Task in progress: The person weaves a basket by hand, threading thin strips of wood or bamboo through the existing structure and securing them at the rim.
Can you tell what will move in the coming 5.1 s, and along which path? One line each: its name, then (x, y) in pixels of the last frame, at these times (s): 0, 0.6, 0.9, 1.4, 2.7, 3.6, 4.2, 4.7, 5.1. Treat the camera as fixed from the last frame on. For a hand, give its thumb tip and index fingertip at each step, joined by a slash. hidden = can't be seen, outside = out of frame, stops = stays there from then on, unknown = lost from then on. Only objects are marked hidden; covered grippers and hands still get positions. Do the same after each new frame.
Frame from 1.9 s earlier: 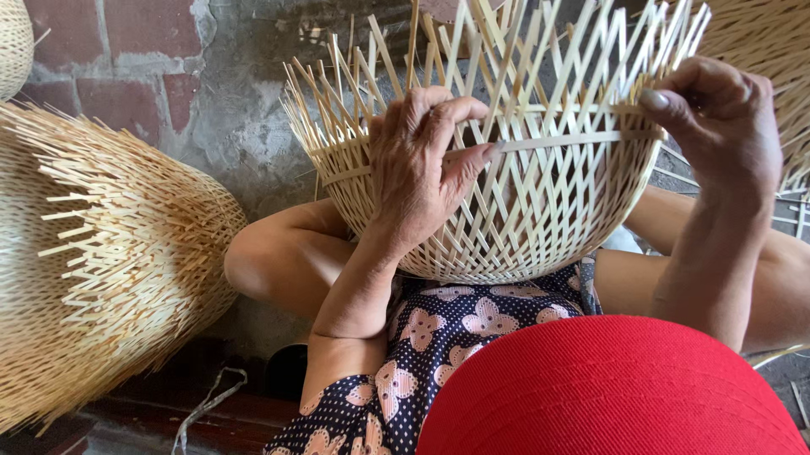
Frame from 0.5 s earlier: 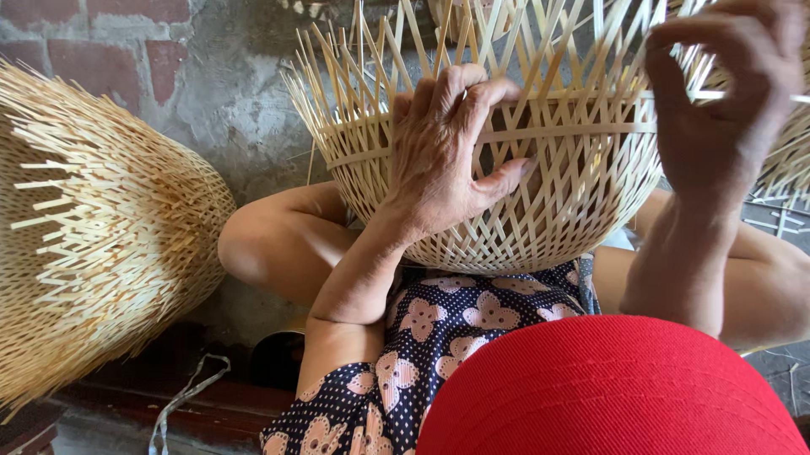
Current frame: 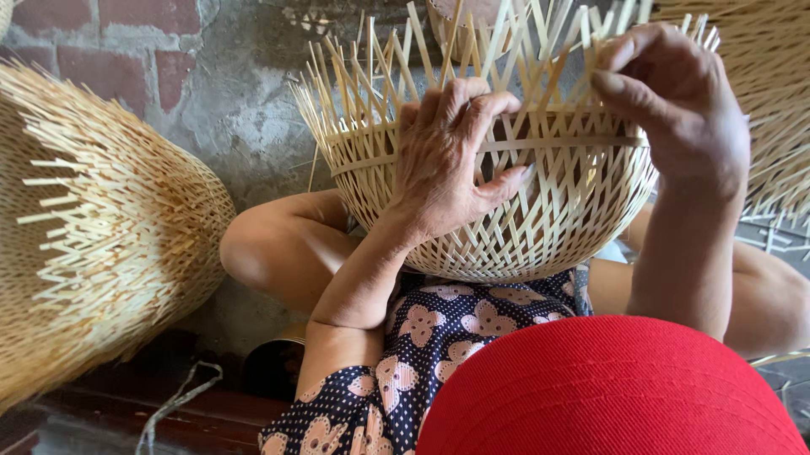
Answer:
woven bamboo basket: (494, 154) (488, 153) (483, 155) (488, 153) (477, 151) (469, 151) (467, 150) (458, 149) (490, 157)
long thin bamboo strip: (713, 110) (739, 113) (754, 115) hidden (712, 100) (700, 109) (673, 106) (674, 109) (640, 102)
left hand: (524, 175)/(510, 103) (523, 173)/(506, 104) (522, 170)/(510, 105) (526, 173)/(504, 101) (519, 141)/(480, 87) (529, 132)/(467, 73) (515, 153)/(454, 98) (529, 146)/(491, 100) (396, 141)/(370, 122)
right hand: (588, 88)/(593, 71) (571, 79)/(582, 70) (556, 105)/(586, 56) (548, 85)/(548, 56) (536, 84)/(532, 58) (500, 65)/(507, 39) (477, 73)/(480, 52) (467, 74)/(482, 26) (783, 82)/outside

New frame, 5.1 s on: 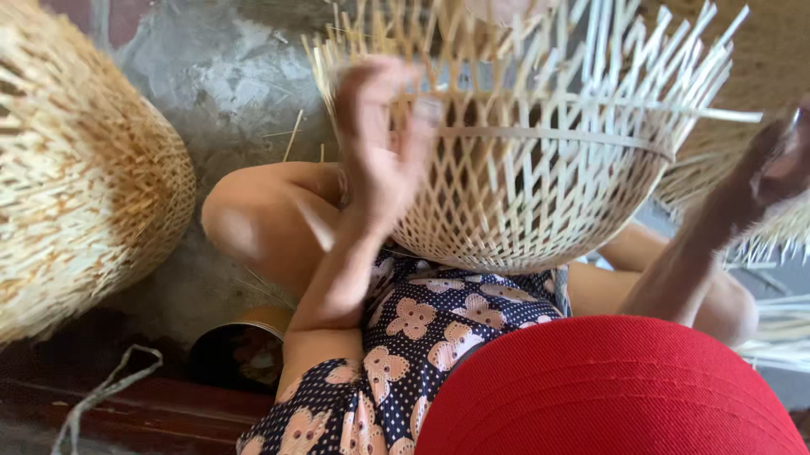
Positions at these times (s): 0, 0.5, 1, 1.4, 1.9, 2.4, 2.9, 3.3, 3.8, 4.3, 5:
woven bamboo basket: (519, 142) (510, 147) (512, 140) (535, 142) (540, 145) (535, 143) (543, 142) (543, 140) (531, 141) (542, 143) (562, 142)
long thin bamboo strip: (683, 109) (695, 111) (682, 100) (696, 105) (636, 138) (617, 129) (720, 143) (732, 145) (721, 142) (717, 149) (692, 153)
left hand: (422, 107)/(403, 79) (320, 102)/(355, 93) (316, 93)/(341, 89) (527, 135)/(505, 66) (547, 158)/(542, 67) (566, 155)/(593, 84) (562, 152)/(599, 91) (566, 155)/(603, 92) (566, 156)/(599, 104) (563, 161)/(593, 112) (562, 161)/(597, 115)
right hand: (772, 124)/(800, 102) (645, 149)/(623, 132) (684, 153)/(663, 129) (699, 133)/(717, 109) (662, 141)/(666, 143) (638, 132)/(643, 141) (686, 147)/(698, 133) (637, 119)/(649, 122) (608, 112)/(640, 105) (712, 172)/(743, 151) (674, 166)/(679, 161)

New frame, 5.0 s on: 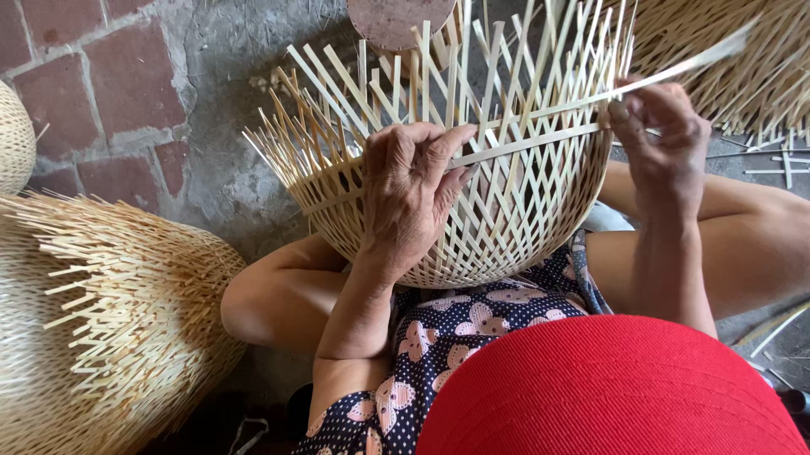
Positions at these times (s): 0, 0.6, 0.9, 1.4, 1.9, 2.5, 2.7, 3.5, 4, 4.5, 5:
woven bamboo basket: (456, 158) (452, 160) (451, 164) (447, 162) (445, 165) (443, 166) (446, 165) (436, 166) stops
long thin bamboo strip: (633, 86) (645, 95) (646, 95) (609, 101) (624, 99) (671, 88) (674, 96) (669, 105) (653, 109) (644, 100) (655, 105)
left hand: (472, 169)/(467, 126) (475, 169)/(463, 128) (477, 171)/(464, 130) (475, 171)/(462, 128) (476, 170)/(464, 128) (474, 166)/(462, 126) (473, 166)/(462, 126) (476, 165)/(463, 128) (477, 167)/(464, 131) (483, 173)/(446, 133) (489, 174)/(453, 136)
right hand: (619, 108)/(623, 100) (611, 85)/(627, 64) (606, 84)/(620, 73) (616, 94)/(619, 90) (608, 89)/(622, 70) (534, 103)/(537, 87) (516, 101)/(515, 85) (503, 97)/(502, 78) (478, 112)/(484, 85) (471, 114)/(480, 91) (462, 112)/(470, 91)

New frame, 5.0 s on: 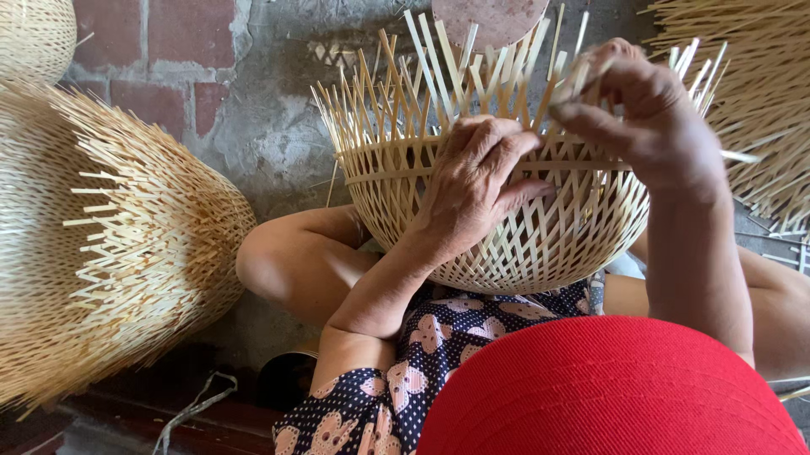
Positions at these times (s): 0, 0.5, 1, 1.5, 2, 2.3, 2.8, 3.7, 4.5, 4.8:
woven bamboo basket: (501, 167) (499, 163) (499, 166) (503, 170) (509, 171) (517, 168) stops
long thin bamboo strip: (734, 155) (728, 148) (724, 146) (715, 144) (641, 149) (640, 149) (669, 137) (675, 143) (688, 155) (691, 150)
left hand: (549, 188)/(531, 142) (545, 193)/(523, 161) (542, 183)/(526, 160) (538, 177)/(527, 155) (532, 178)/(521, 131) (527, 169)/(521, 136) (397, 163)/(342, 107) (350, 146)/(333, 128) (536, 178)/(545, 140) (538, 177)/(549, 139)
right hand: (549, 121)/(557, 105) (540, 115)/(550, 104) (522, 116)/(525, 88) (545, 114)/(565, 72) (686, 145)/(690, 153) (675, 142)/(680, 151) (689, 138)/(665, 135) (713, 136)/(686, 117) (661, 143)/(652, 149) (601, 156)/(613, 133)

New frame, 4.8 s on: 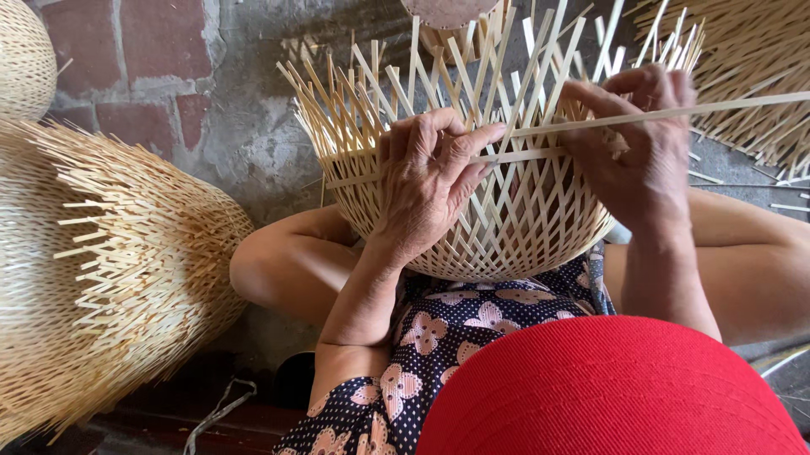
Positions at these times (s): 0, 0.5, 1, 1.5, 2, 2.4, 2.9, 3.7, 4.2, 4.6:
woven bamboo basket: (481, 154) (479, 157) (477, 158) (471, 161) (482, 157) (481, 159) (480, 156) (497, 152) (511, 144) (512, 144)
long thin bamboo strip: (658, 114) (657, 107) (659, 122) (642, 122) (670, 127) (694, 112) (657, 127) (601, 131) (653, 105) (654, 106)
right hand: (566, 131)/(575, 105) (555, 114)/(576, 110) (539, 113)/(557, 113) (598, 143)/(609, 136) (617, 136)/(633, 130) (590, 114)/(602, 101) (640, 119)/(652, 117) (624, 125)/(638, 123) (604, 204)/(616, 153) (613, 206)/(615, 157)

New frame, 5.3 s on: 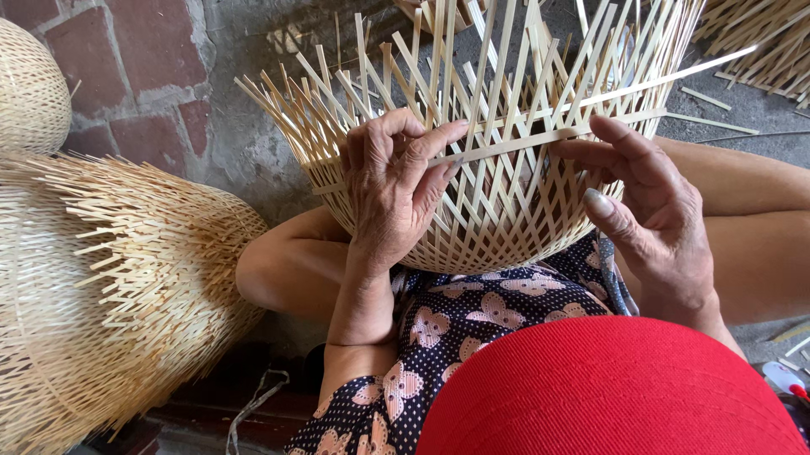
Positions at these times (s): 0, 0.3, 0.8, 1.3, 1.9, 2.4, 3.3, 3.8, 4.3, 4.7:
woven bamboo basket: (478, 145) (481, 144) (489, 141) (475, 142) (478, 144) (475, 145) (467, 146) stops
long thin bamboo strip: (620, 92) (638, 82) (602, 102) (590, 100) (711, 65) (702, 80) (678, 69) (576, 110) (545, 115) (565, 107)
left hand: (463, 161)/(458, 123) (460, 160)/(455, 121) (462, 165)/(456, 128) (504, 151)/(503, 114) (504, 159)/(504, 131) (503, 159)/(503, 129) (503, 155)/(502, 130) (505, 156)/(504, 133) (507, 153)/(509, 129) (508, 157)/(511, 133)
right hand: (584, 201)/(595, 122) (596, 204)/(605, 129) (627, 87)/(641, 97) (619, 88)/(637, 99) (602, 75)/(618, 70) (666, 103)/(674, 93) (660, 76)/(681, 52) (586, 80)/(605, 49) (562, 78)/(567, 69) (584, 68)/(594, 61)

